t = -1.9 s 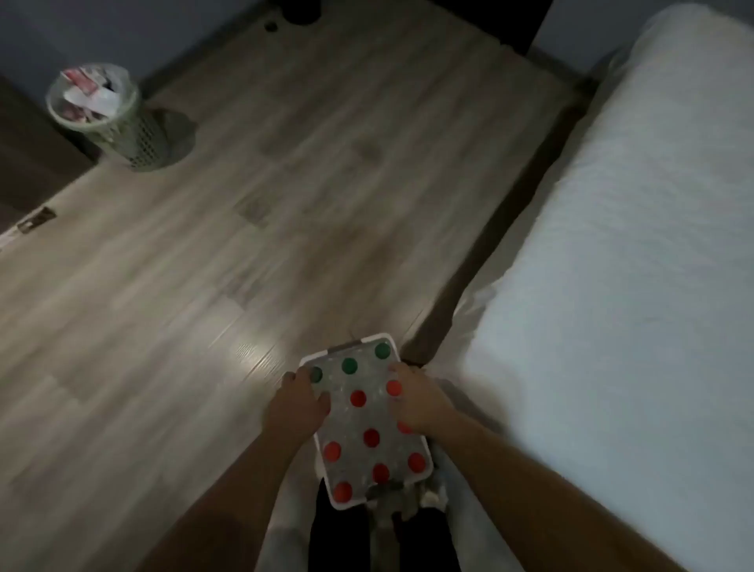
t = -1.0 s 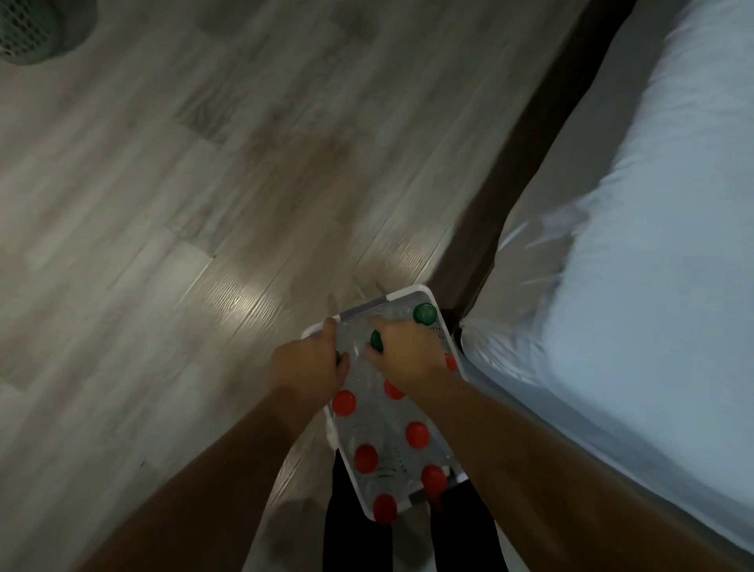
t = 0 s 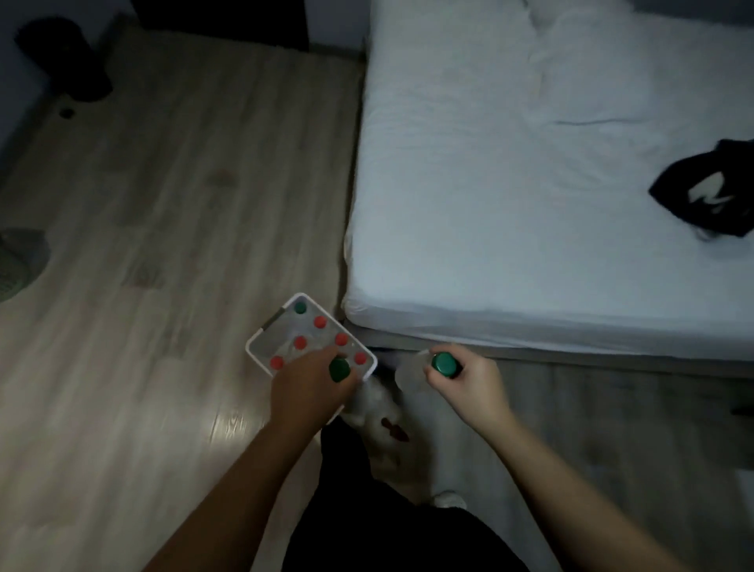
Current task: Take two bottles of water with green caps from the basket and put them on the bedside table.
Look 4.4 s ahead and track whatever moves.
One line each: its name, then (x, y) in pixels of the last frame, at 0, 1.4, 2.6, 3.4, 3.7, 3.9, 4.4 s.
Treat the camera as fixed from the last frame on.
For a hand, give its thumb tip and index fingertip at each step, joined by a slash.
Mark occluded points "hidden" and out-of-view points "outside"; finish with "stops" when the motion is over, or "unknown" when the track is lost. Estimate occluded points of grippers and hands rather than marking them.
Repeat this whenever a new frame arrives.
green-capped clear water bottle: (339, 372) outside outside outside outside outside outside
green-capped clear water bottle: (425, 369) outside outside outside outside outside outside
left hand: (356, 366)/(346, 361) outside outside outside outside outside outside
right hand: (427, 372)/(429, 355) outside outside outside outside outside outside

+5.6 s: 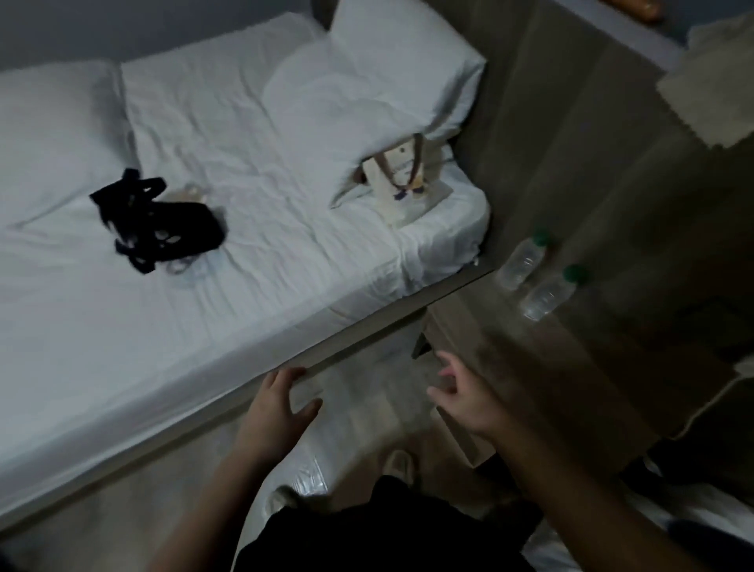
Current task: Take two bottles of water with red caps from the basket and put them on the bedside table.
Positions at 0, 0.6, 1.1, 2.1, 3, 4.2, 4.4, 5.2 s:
left hand: (320, 399)/(306, 370) outside outside outside outside outside outside outside
right hand: (426, 388)/(435, 352) (161, 531)/(178, 475) outside outside outside outside outside outside

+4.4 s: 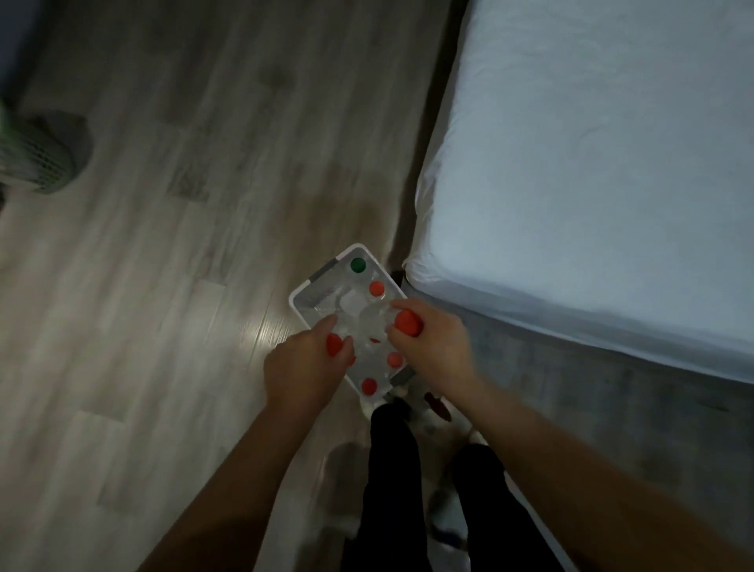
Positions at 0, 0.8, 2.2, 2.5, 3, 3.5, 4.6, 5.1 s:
red-capped clear water bottle: (337, 344) outside outside outside outside outside outside outside
red-capped clear water bottle: (391, 322) outside outside outside outside outside outside outside
left hand: (351, 332)/(342, 317) outside outside outside outside outside outside outside
right hand: (392, 326)/(389, 308) outside outside outside outside outside outside outside

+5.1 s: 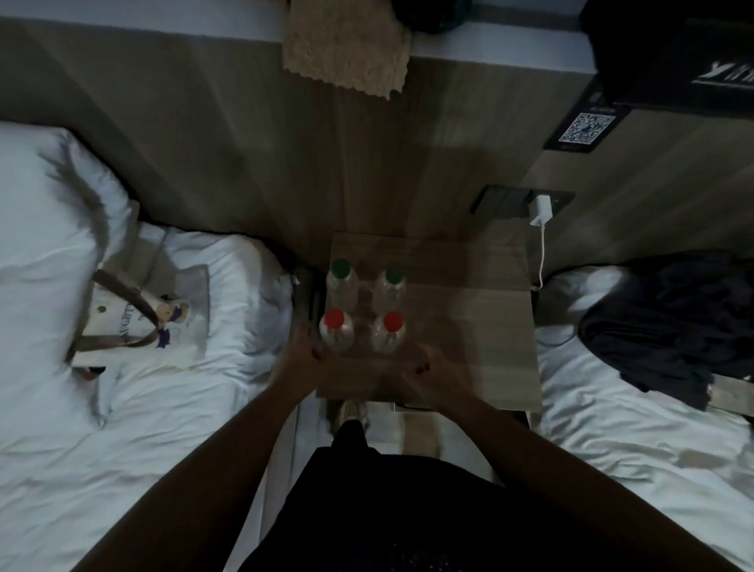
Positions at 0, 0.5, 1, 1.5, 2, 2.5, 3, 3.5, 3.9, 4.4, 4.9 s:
left hand: (333, 357)/(323, 327) (383, 550)/(348, 529) outside outside outside outside unknown
right hand: (404, 370)/(417, 343) (464, 473)/(461, 431) outside/(422, 538) outside outside outside unknown

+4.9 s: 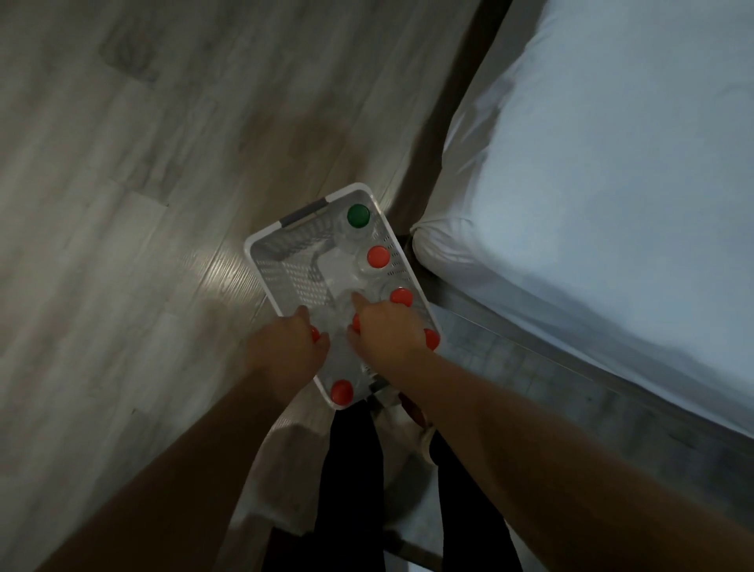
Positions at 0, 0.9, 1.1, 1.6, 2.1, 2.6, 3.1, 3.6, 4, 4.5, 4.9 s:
red-capped clear water bottle: (317, 335) outside outside outside outside outside outside outside outside outside outside
red-capped clear water bottle: (356, 323) outside outside outside outside outside outside outside outside outside outside
left hand: (324, 323)/(308, 319) outside unknown
right hand: (351, 317)/(352, 299) outside outside unknown

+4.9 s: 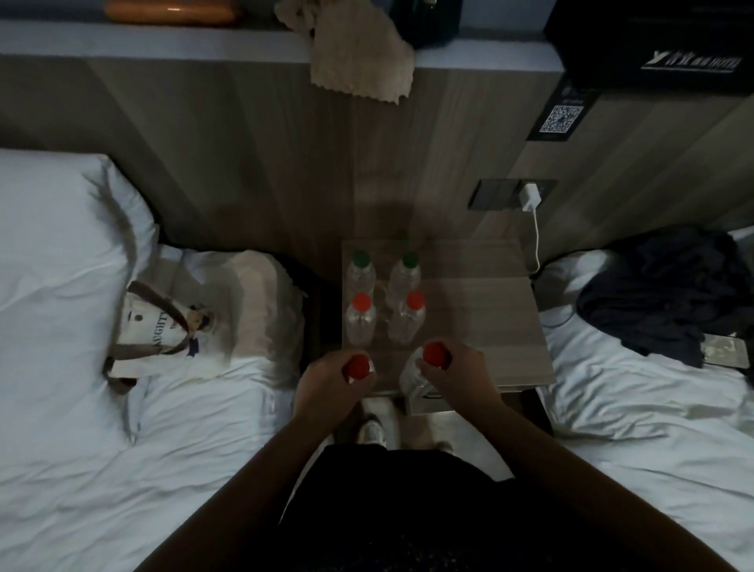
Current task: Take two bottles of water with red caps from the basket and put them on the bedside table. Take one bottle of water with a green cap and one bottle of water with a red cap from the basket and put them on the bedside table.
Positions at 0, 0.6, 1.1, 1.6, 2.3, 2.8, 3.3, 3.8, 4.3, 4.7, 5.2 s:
red-capped clear water bottle: (360, 372) (362, 349) (364, 350) (369, 345) (369, 345) (369, 345) (369, 345) hidden hidden hidden hidden
red-capped clear water bottle: (421, 368) (406, 349) (407, 349) (414, 344) (414, 344) (414, 344) (414, 344) hidden hidden hidden hidden
left hand: (377, 376)/(367, 357) (374, 348)/(369, 327) (378, 347)/(373, 326) (380, 371)/(351, 348) (486, 542)/(437, 529) outside outside outside unknown
right hand: (417, 364)/(425, 351) (400, 342)/(409, 326) (406, 342)/(413, 332) (452, 367)/(453, 344) (518, 456)/(487, 425) outside outside outside unknown

